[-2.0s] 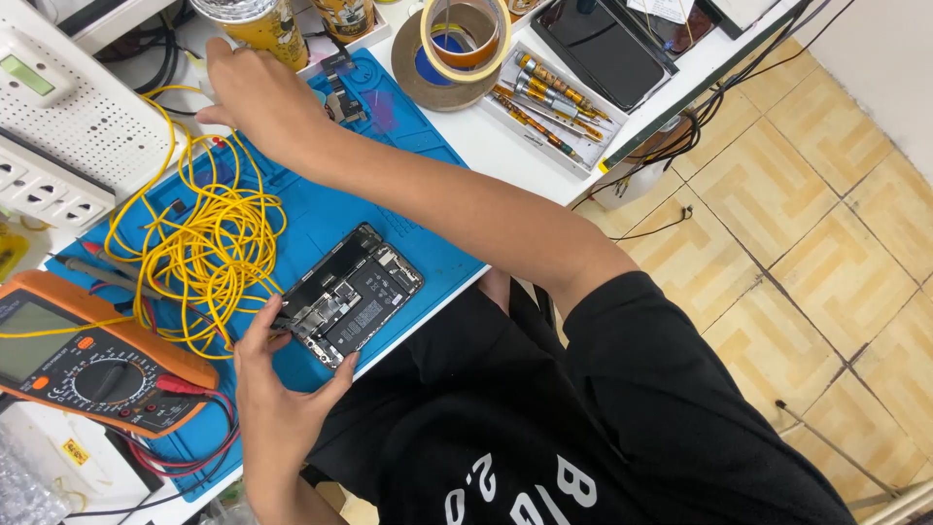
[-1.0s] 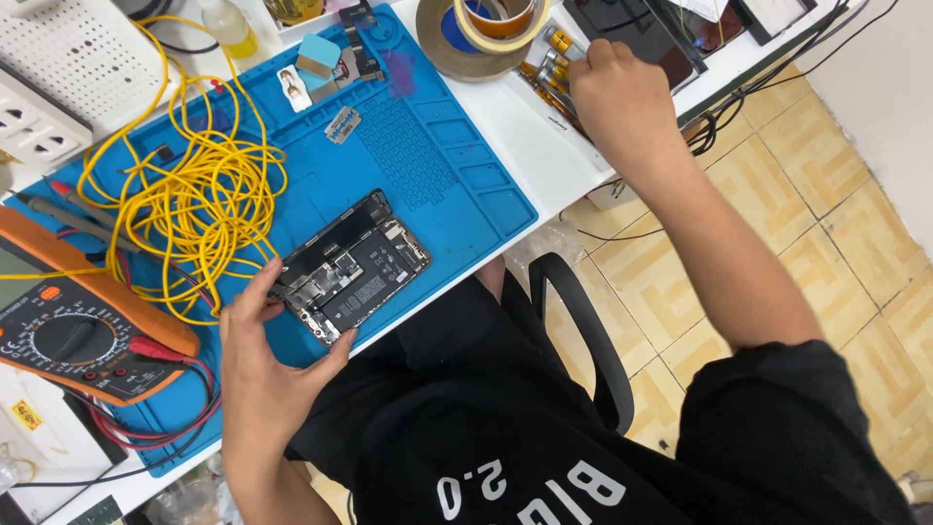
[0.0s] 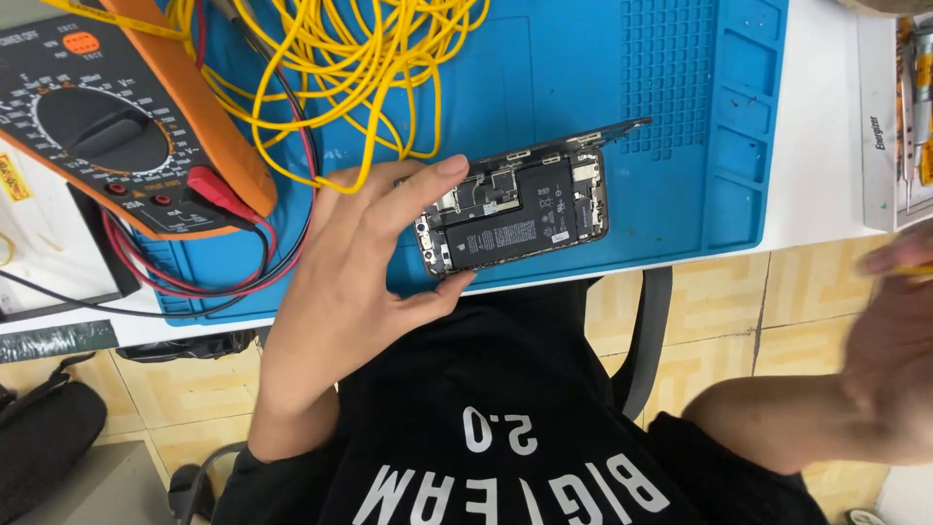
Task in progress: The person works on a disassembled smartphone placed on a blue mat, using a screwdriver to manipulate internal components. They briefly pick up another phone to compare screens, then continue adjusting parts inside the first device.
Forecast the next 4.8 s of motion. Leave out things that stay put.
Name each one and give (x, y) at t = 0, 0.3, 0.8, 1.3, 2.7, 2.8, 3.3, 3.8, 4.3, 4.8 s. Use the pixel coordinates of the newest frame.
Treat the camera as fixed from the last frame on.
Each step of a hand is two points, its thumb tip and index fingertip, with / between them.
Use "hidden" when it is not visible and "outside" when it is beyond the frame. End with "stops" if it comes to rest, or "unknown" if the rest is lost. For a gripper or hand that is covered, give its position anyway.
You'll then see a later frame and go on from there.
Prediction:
opened disassembled smartphone: (516, 207) (503, 213) (493, 213) (496, 215) (491, 217) (490, 217) (492, 216) (503, 219) stops
yellow and silver precision screwdriver: (816, 136) (649, 223) (552, 210) (521, 242) (530, 236) (528, 232) (569, 227) (790, 234) (716, 118) (702, 107)
left hand: (470, 268)/(454, 171) (464, 269)/(451, 178) (459, 273)/(456, 176) (459, 276)/(457, 179) (456, 273)/(450, 173) (458, 272)/(450, 173) (457, 270)/(451, 171) (452, 283)/(429, 179) (458, 287)/(435, 180) (460, 284)/(435, 184)

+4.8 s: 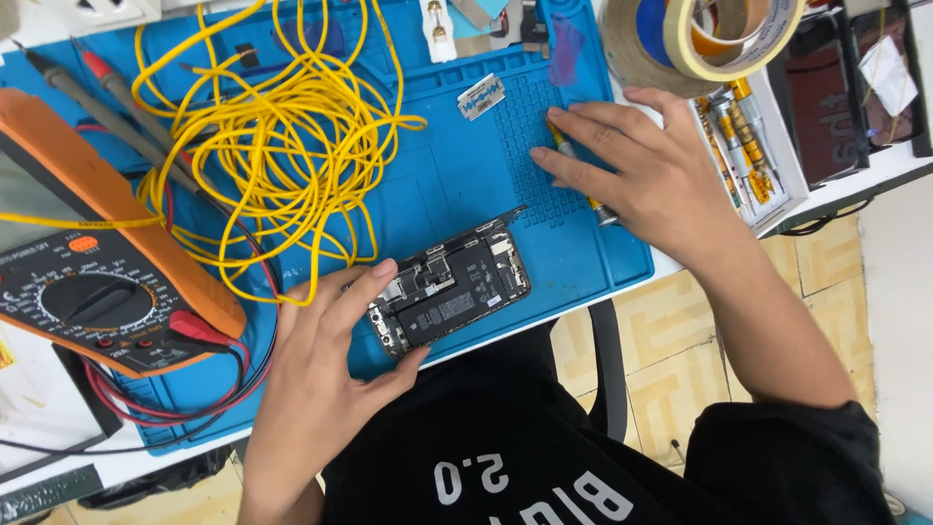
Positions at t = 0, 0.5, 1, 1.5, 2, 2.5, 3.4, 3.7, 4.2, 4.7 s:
yellow and silver precision screwdriver: (580, 172) (582, 172) (571, 164) (607, 175) (493, 299) (462, 303) (442, 325) (440, 318) stops
right hand: (564, 159)/(541, 149) (559, 166)/(543, 151) (542, 188)/(556, 152) (580, 173)/(591, 159) (477, 288)/(581, 282) (451, 304)/(500, 314) (429, 343)/(449, 346) (420, 331)/(447, 335) (423, 337)/(454, 335) (435, 314)/(467, 331)

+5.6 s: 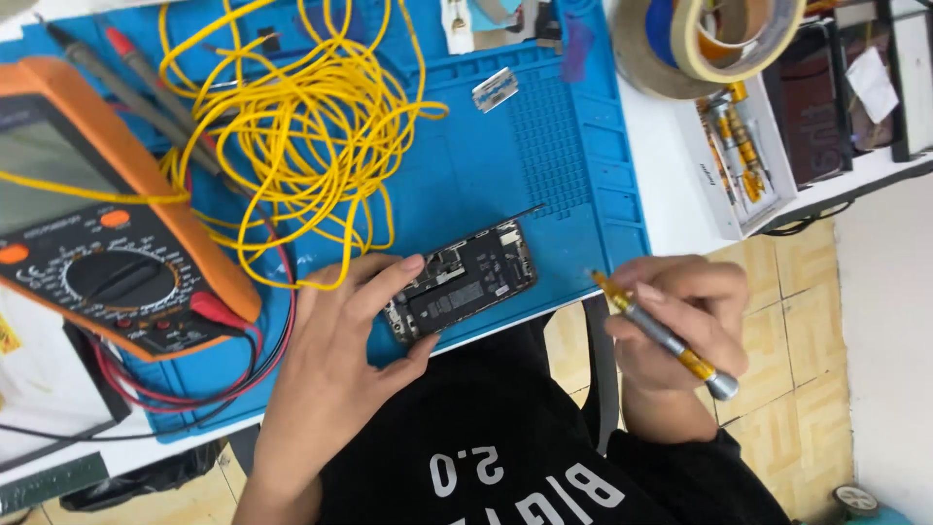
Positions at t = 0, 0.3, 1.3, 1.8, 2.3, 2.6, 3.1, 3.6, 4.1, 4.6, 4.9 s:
opened disassembled smartphone: (461, 280) (465, 281) (462, 281) (464, 284) (457, 282) (443, 280) (419, 288) (436, 278) (427, 283) (436, 280) (436, 279)
yellow and silver precision screwdriver: (660, 334) (616, 191) (570, 180) (674, 182) (521, 321) (475, 306) (486, 299) (439, 328) (441, 319) (432, 330) (446, 323)
left hand: (430, 336)/(416, 261) (433, 342)/(416, 266) (430, 341)/(412, 268) (434, 338)/(414, 269) (430, 328)/(426, 276) (442, 327)/(430, 274) (374, 303)/(426, 274) (428, 320)/(425, 275) (397, 309)/(427, 275) (435, 321)/(428, 273) (444, 327)/(428, 271)
right hand: (600, 314)/(660, 284) (572, 185)/(569, 161) (540, 170)/(546, 161) (634, 177)/(647, 157) (497, 313)/(575, 328) (472, 292)/(512, 317) (478, 281)/(522, 304) (422, 322)/(467, 352) (433, 319)/(466, 340) (430, 338)/(461, 354) (451, 314)/(467, 343)

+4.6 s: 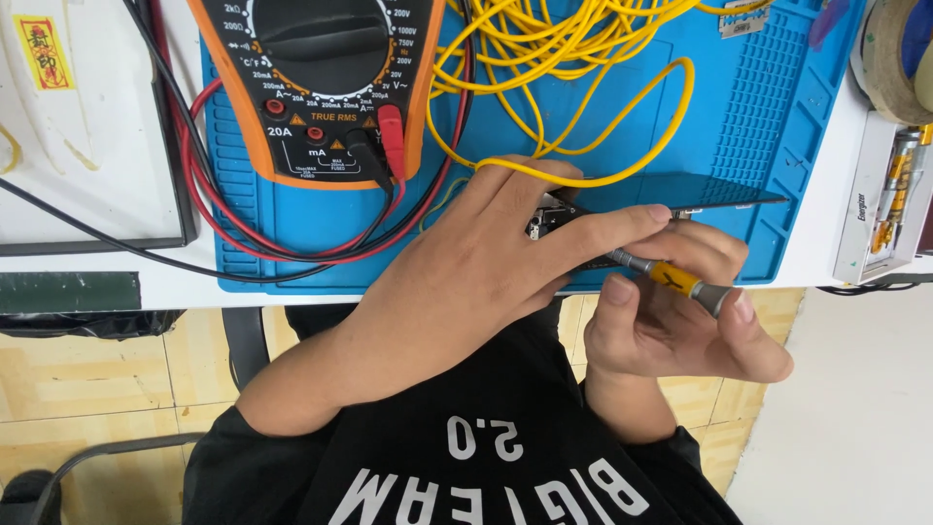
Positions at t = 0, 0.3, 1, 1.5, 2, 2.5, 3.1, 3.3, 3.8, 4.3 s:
opened disassembled smartphone: (621, 214) (620, 214) (620, 215) (619, 214) (618, 212) (628, 212) (637, 233) (627, 233) (610, 232) (618, 228)
yellow and silver precision screwdriver: (656, 271) (660, 269) (652, 270) (659, 263) (653, 258) (685, 276) (844, 256) (816, 199) (764, 158) (742, 161)
left hand: (567, 261)/(657, 202) (575, 271)/(655, 200) (577, 265)/(657, 197) (579, 268)/(655, 201) (581, 273)/(655, 198) (566, 272)/(657, 201) (558, 281)/(618, 209) (549, 281)/(610, 218) (530, 289)/(593, 219) (543, 283)/(601, 213)
right hand: (626, 279)/(723, 313) (641, 259)/(730, 301) (612, 263)/(724, 305) (619, 257)/(719, 293) (611, 250)/(731, 278) (643, 261)/(789, 318) (802, 221)/(844, 200) (801, 170)/(797, 147) (755, 127)/(753, 106) (744, 120)/(748, 121)

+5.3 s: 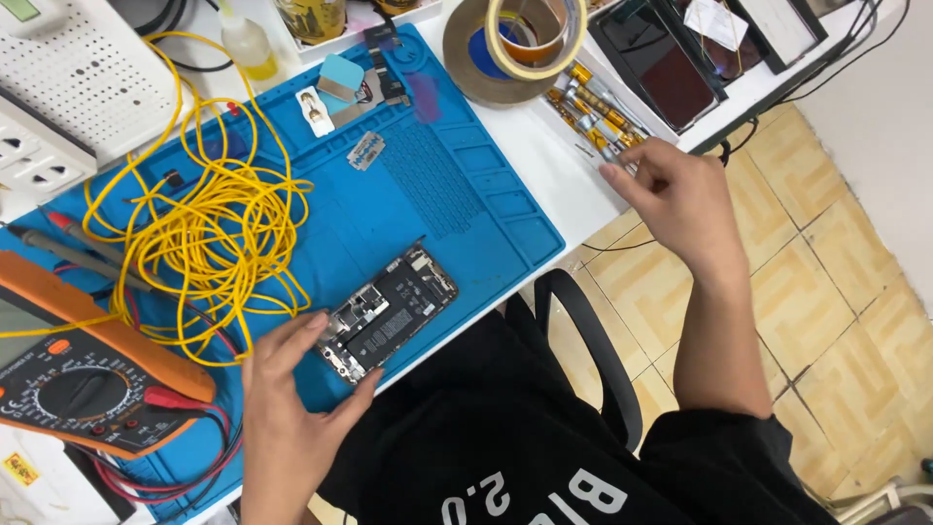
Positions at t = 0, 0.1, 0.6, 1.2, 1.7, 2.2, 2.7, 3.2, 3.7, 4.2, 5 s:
opened disassembled smartphone: (385, 314) (389, 314) (374, 324) (358, 331) (354, 337) stops
right hand: (609, 166)/(620, 171) (613, 153)/(626, 156) (488, 285)/(484, 283) (380, 321)/(363, 329) (377, 309)/(357, 334) (371, 330)/(368, 354) (389, 310)/(377, 312) (405, 297)/(381, 315) (403, 290)/(382, 318) (379, 325)/(387, 343) (400, 299)/(385, 327)

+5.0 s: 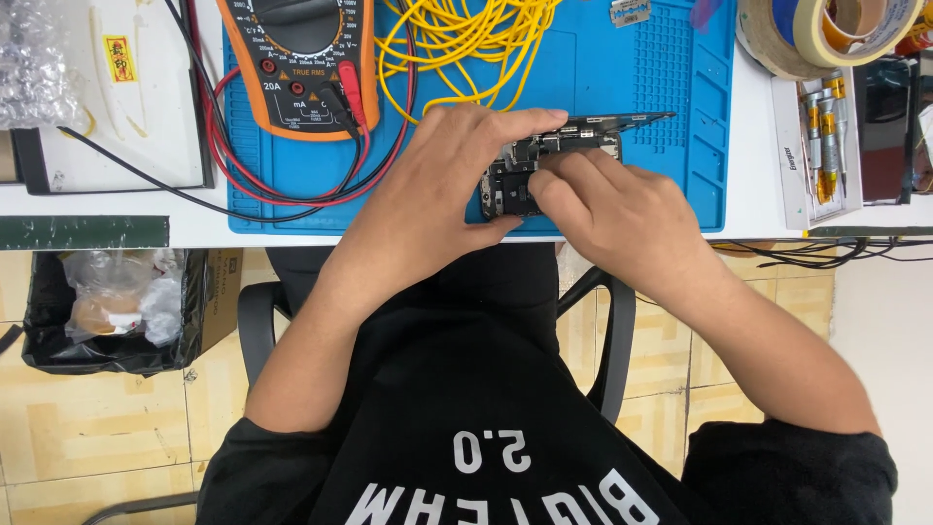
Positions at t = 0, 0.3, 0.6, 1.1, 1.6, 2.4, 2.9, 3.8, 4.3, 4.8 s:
opened disassembled smartphone: (551, 166) (559, 167) (570, 167) (564, 164) (578, 171) (584, 182) (572, 176) stops
black intact smartphone: (883, 128) (883, 128) (883, 128) (883, 128) (883, 128) (877, 127) (897, 135) outside outside outside
left hand: (526, 221)/(556, 124) (523, 219)/(561, 127) (511, 230)/(540, 125) (501, 223)/(520, 119) (524, 227)/(544, 112) (535, 230)/(555, 130) (518, 233)/(536, 121) stops
right hand: (581, 168)/(555, 183) (573, 175)/(555, 195) (571, 193)/(570, 220) (595, 210)/(586, 219) (891, 174)/outside (901, 124)/(896, 155) outside/(919, 134) outside/(919, 53) outside outside

